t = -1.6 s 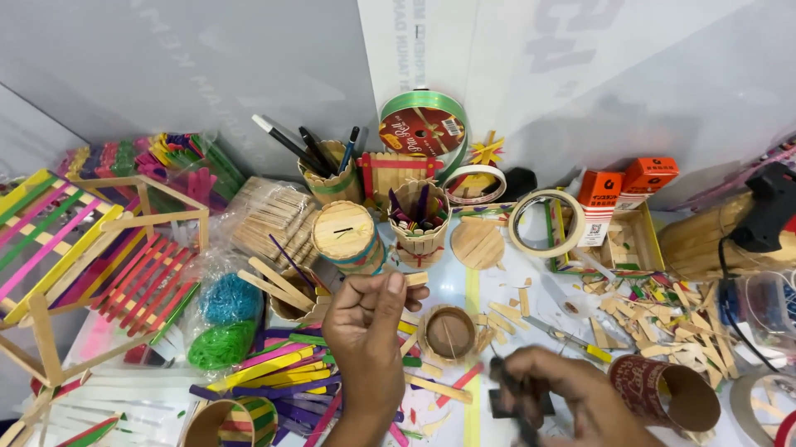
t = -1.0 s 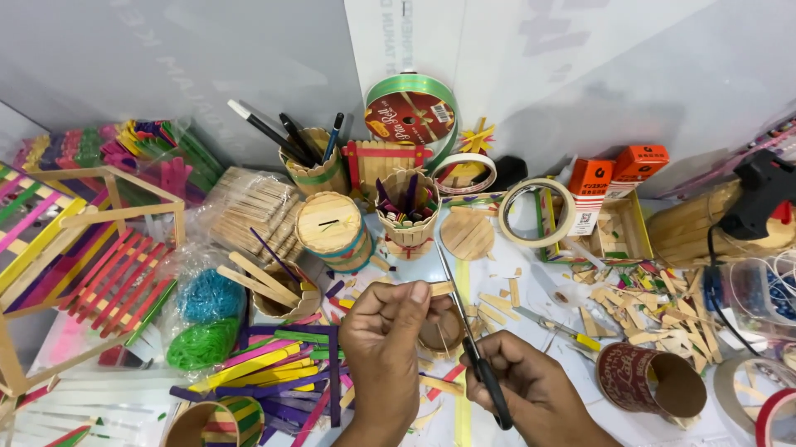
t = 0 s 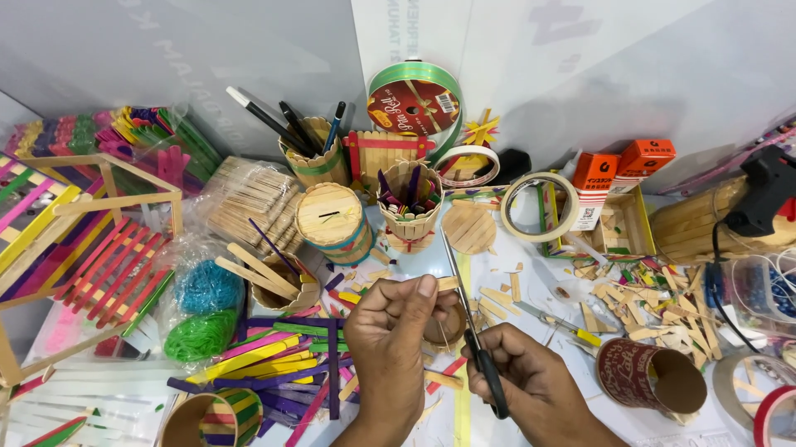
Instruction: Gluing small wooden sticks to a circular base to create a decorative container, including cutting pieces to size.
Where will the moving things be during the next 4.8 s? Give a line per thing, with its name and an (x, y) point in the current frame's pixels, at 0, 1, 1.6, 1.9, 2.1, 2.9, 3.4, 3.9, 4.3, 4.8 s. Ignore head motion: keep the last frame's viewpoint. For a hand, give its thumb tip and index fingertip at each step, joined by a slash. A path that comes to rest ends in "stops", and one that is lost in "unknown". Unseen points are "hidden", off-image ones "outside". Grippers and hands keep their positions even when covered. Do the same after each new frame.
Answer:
left hand: (430, 281)/(429, 288) (428, 283)/(431, 288) (429, 284)/(432, 290) (429, 286)/(430, 291) (431, 287)/(434, 289) (421, 291)/(420, 294) (417, 289)/(414, 300) (421, 290)/(419, 295) stops

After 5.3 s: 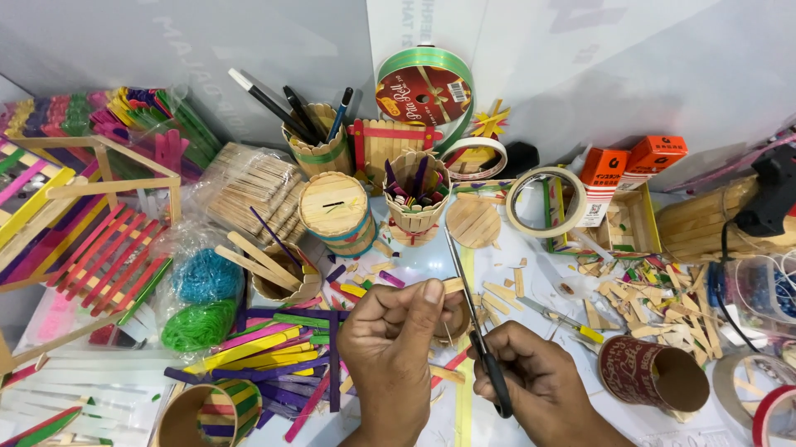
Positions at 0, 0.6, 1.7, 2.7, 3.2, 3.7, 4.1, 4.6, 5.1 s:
black-handled scissors: (475, 324) (464, 375) (481, 425) stops
short plain wooden stick piece: (450, 286) (390, 273) (445, 277) (445, 269) (465, 280) (497, 315) (500, 317) (504, 316) (507, 314)
folded dark sandpaper: hidden hidden (499, 381) (503, 370) (535, 316) (494, 295) (490, 291) (493, 289) (504, 290)
left hand: (434, 286)/(435, 292) (372, 281)/(368, 291) (444, 276)/(439, 261) (440, 275)/(444, 257) (463, 285)/(467, 285) (489, 304)/(493, 313) (490, 305)/(491, 317) (498, 309)/(501, 323) (499, 311)/(502, 320)
right hand: (474, 381)/(472, 362) (482, 405)/(485, 405) (515, 391)/(520, 375) (518, 377)/(519, 374) (549, 329)/(543, 322) (520, 337)/(513, 301) (516, 341)/(511, 298) (520, 341)/(513, 299) (529, 333)/(521, 285)

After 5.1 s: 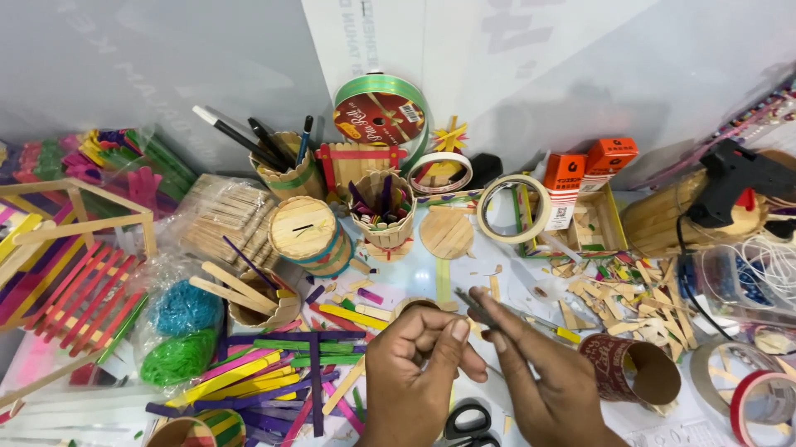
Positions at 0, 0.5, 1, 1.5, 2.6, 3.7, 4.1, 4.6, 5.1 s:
short plain wooden stick piece: (473, 325) (457, 317) (459, 318) (458, 316) (437, 310) (508, 328) (492, 337) (472, 353) (489, 368)
folded dark sandpaper: (470, 302) (454, 309) (456, 307) (456, 308) (488, 363) (508, 392) stops
short cardboard ring on round wooden base: (419, 314) (419, 314) (419, 314) (419, 314) (419, 314) (428, 322) (438, 316) (444, 346) (447, 325)
left hand: (464, 323)/(469, 331) (456, 318)/(462, 332) (456, 318)/(463, 334) (453, 316)/(460, 326) (424, 304)/(432, 295) (442, 351)/(432, 340) (426, 316)/(430, 323) (466, 346)/(458, 363) (430, 297)/(438, 299)
right hand: (495, 343)/(484, 296) (481, 355)/(474, 309) (479, 357)/(473, 312) (482, 358)/(472, 312) (494, 360)/(477, 352) (526, 332)/(520, 339) (510, 342)/(499, 336) (486, 358)/(470, 343) (508, 363)/(501, 367)

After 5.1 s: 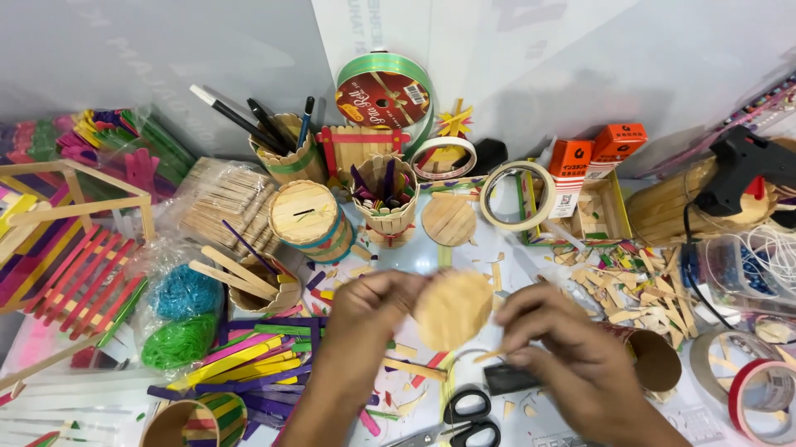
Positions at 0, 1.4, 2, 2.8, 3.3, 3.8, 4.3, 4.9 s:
short plain wooden stick piece: (490, 355) (471, 324) (522, 302) hidden hidden hidden hidden hidden
folded dark sandpaper: (509, 377) (509, 377) (524, 374) (482, 349) (475, 353) stops
short cardboard ring on round wooden base: (451, 310) (448, 321) (394, 296) stops
left hand: (431, 284)/(440, 286) (478, 333)/(473, 296) (516, 392)/(498, 368) (469, 354)/(470, 352) (467, 363)/(471, 350) stops
right hand: (510, 350)/(503, 354) (477, 324)/(468, 307) (543, 297)/(533, 282) (504, 350)/(493, 345) (494, 362)/(475, 347) (485, 361)/(480, 351) stops

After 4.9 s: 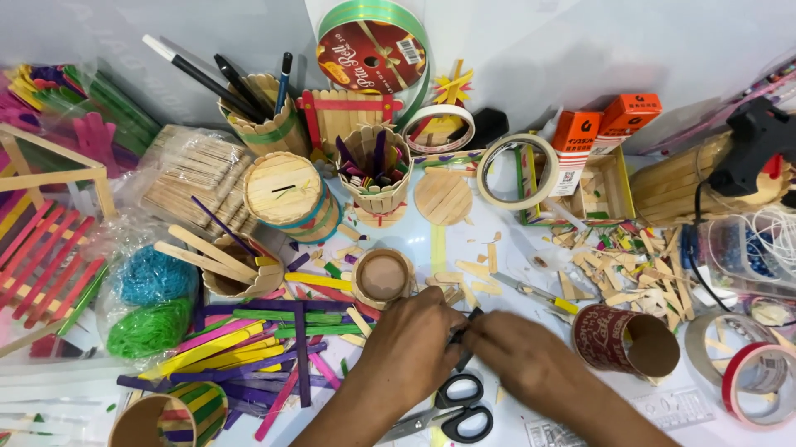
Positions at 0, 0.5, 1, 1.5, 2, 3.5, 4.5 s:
right hand: (475, 350)/(467, 337) (476, 346)/(470, 331) (501, 315)/(488, 308) (487, 324)/(481, 317) (488, 328)/(481, 320) (475, 338)/(474, 331) (472, 337)/(472, 331)

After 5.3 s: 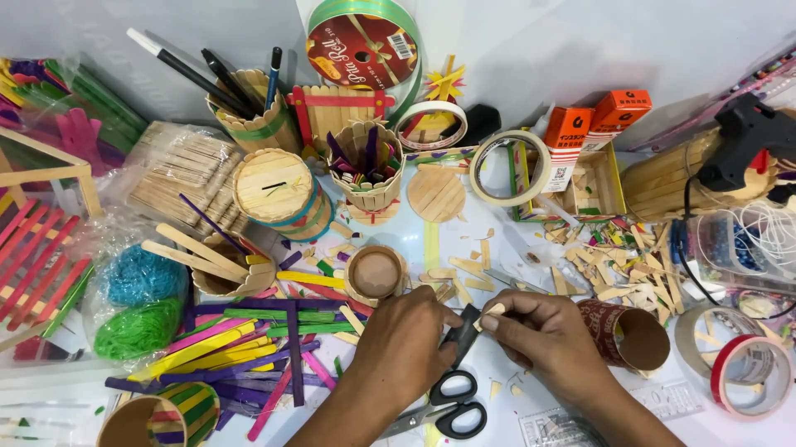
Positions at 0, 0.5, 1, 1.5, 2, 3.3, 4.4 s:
left hand: (447, 343)/(457, 322) (450, 343)/(458, 322) (451, 344)/(458, 334) (450, 343)/(460, 324) (450, 341)/(455, 330) (449, 344)/(458, 324) (471, 337)/(490, 329)
right hand: (483, 321)/(486, 330) (471, 326)/(471, 316) (470, 334)/(467, 326) (466, 339)/(464, 334) (465, 338)/(463, 326) (482, 324)/(479, 328) (500, 316)/(501, 342)

